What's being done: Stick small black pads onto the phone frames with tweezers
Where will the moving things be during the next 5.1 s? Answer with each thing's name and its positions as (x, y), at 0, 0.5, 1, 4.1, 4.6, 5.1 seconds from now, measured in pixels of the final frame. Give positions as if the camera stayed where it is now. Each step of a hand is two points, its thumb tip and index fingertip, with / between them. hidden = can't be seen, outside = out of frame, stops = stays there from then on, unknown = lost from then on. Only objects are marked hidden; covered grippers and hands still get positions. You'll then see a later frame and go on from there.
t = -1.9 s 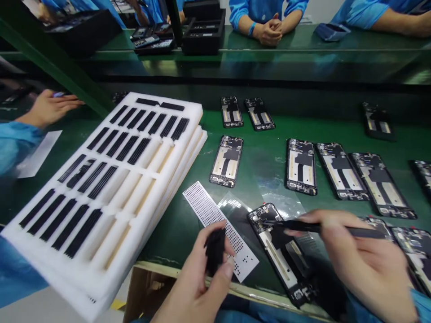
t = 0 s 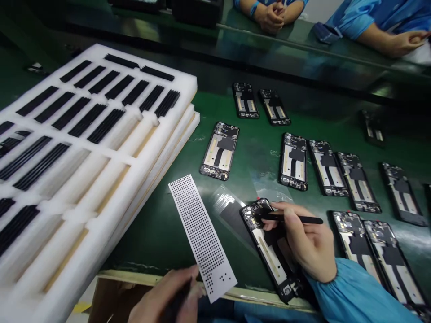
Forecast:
black tweezers: (291, 218) (288, 223) hidden hidden hidden (329, 144)
phone frame: (271, 249) (271, 249) (268, 236) hidden (388, 120) (388, 120)
phone frame: (245, 100) (245, 100) (245, 100) (245, 100) (272, 125) (259, 138)
right hand: (286, 212)/(271, 205) (278, 218)/(266, 218) unknown

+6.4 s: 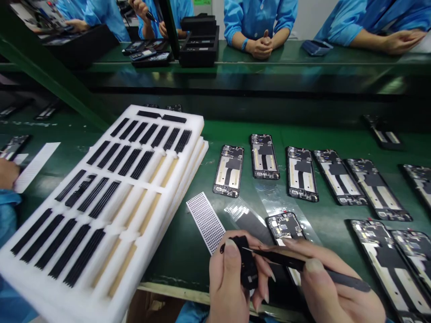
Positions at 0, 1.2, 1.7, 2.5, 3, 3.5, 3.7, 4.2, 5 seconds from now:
black tweezers: (306, 267) (278, 209) (280, 246) (302, 194) (301, 195) (299, 194) (322, 233) (318, 254) (284, 267)
black plastic cover piece: (242, 260) hidden hidden hidden hidden (238, 226) (252, 240) (260, 256) hidden
white sheet of black dot pads: (212, 235) (212, 235) (222, 244) (213, 235) (213, 235) (213, 235) (213, 235) (213, 235) (222, 244)
clear film with dark strips: (249, 223) (255, 224) (248, 216) (263, 225) (261, 223) (257, 225) stops
left hand: (230, 238)/(254, 247) (226, 242)/(240, 221) (215, 281)/(232, 269) (243, 233)/(259, 213) (239, 229)/(253, 212) (243, 223)/(242, 216) (258, 237)/(265, 237) (270, 257)/(283, 257) (208, 319)/(233, 288)
right hand: (302, 258)/(282, 244) (280, 201)/(272, 211) (264, 245)/(255, 245) (304, 186)/(293, 192) (301, 188)/(291, 195) (304, 188)/(290, 194) (314, 219)/(297, 229) (316, 244)/(300, 252) (275, 263)/(265, 267)

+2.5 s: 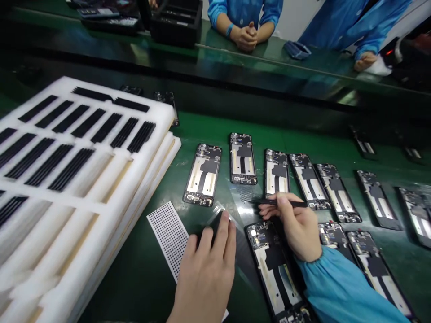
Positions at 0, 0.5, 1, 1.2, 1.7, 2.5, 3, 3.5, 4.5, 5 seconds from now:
black tweezers: (277, 203) (276, 204) (275, 203) (298, 256) (294, 285) (257, 293) (256, 291) (245, 289) (288, 232) (288, 237)
black plastic cover piece: hidden hidden (209, 248) (223, 268) (231, 292) hidden hidden hidden hidden hidden
white sheet of black dot pads: (181, 256) (181, 256) (181, 256) (181, 256) (181, 256) (192, 262) (192, 260) (190, 260) (181, 260) (181, 260)
left hand: (216, 251)/(233, 225) (211, 245)/(228, 222) (214, 246)/(215, 233) (230, 266)/(238, 261) (243, 295)/(257, 290) outside/(199, 321) outside/(213, 304) outside/(213, 298) unknown
right hand: (280, 194)/(268, 200) (277, 197)/(267, 203) (280, 198)/(266, 202) (291, 240)/(272, 249) (293, 273)/(276, 282) (247, 288)/(236, 294) (251, 287)/(240, 294) (239, 291)/(228, 297) (286, 227)/(273, 227) (282, 231)/(270, 232)

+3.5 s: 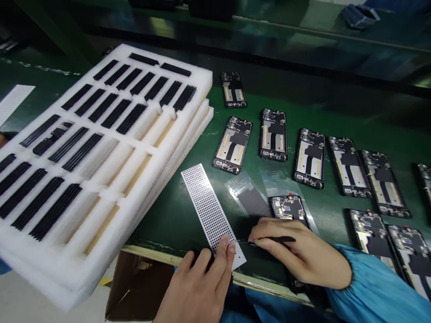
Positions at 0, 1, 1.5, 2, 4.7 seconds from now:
black tweezers: (266, 240) (316, 206) (315, 209) outside hidden
phone frame: (293, 229) (293, 229) (293, 229) (311, 236) (423, 60)
white sheet of black dot pads: (212, 216) (203, 210) stops
right hand: (260, 240)/(249, 243) (315, 200)/(298, 200) (309, 203)/(295, 204) outside unknown

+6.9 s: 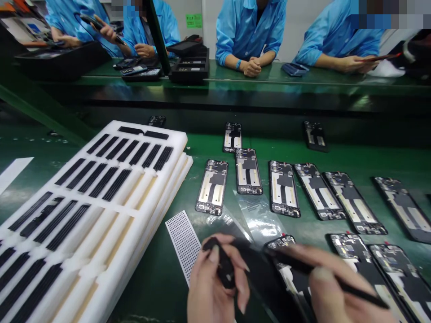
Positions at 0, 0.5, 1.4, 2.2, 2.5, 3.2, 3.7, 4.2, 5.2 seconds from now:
black tweezers: (323, 276) (286, 211) (310, 256) (330, 295) (336, 305) outside (248, 321) outside (325, 260)
black plastic cover piece: (221, 262) (231, 259) (250, 254) (264, 284) (264, 312) hidden hidden hidden hidden
white sheet of black dot pads: (189, 257) (189, 257) (189, 257) (189, 257) (189, 257) (202, 269) (201, 270) (204, 271) (204, 267)
clear film with dark strips: (236, 238) (255, 259) (238, 242) stops
left hand: (217, 244)/(228, 240) (227, 248)/(248, 226) (262, 254)/(272, 249) (270, 286)/(283, 275) (265, 301)/(282, 278) outside outside outside unknown
right hand: (306, 252)/(289, 242) (283, 201)/(275, 209) (305, 249)/(289, 257) (321, 287)/(301, 285) (347, 290)/(317, 285) (250, 322)/outside outside outside (308, 255)/(290, 245)

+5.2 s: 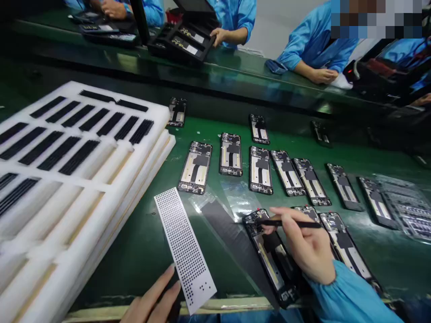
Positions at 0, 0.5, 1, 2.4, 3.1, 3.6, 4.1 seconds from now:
black tweezers: (290, 223) (279, 221) (395, 299) hidden hidden hidden (308, 203)
phone frame: (271, 257) (271, 257) (275, 247) (270, 247) (278, 125) (260, 119) (260, 119)
phone frame: (259, 128) (259, 128) (259, 128) (259, 128) (259, 128) (266, 204) (267, 253)
black plastic cover piece: hidden hidden (296, 282) (280, 276) hidden hidden hidden
right hand: (277, 222)/(264, 216) (272, 217)/(262, 219) (381, 297)/(361, 263) (279, 246)/(280, 252) (268, 128)/(272, 124) (264, 210)/(266, 174) (295, 196)/(283, 224)

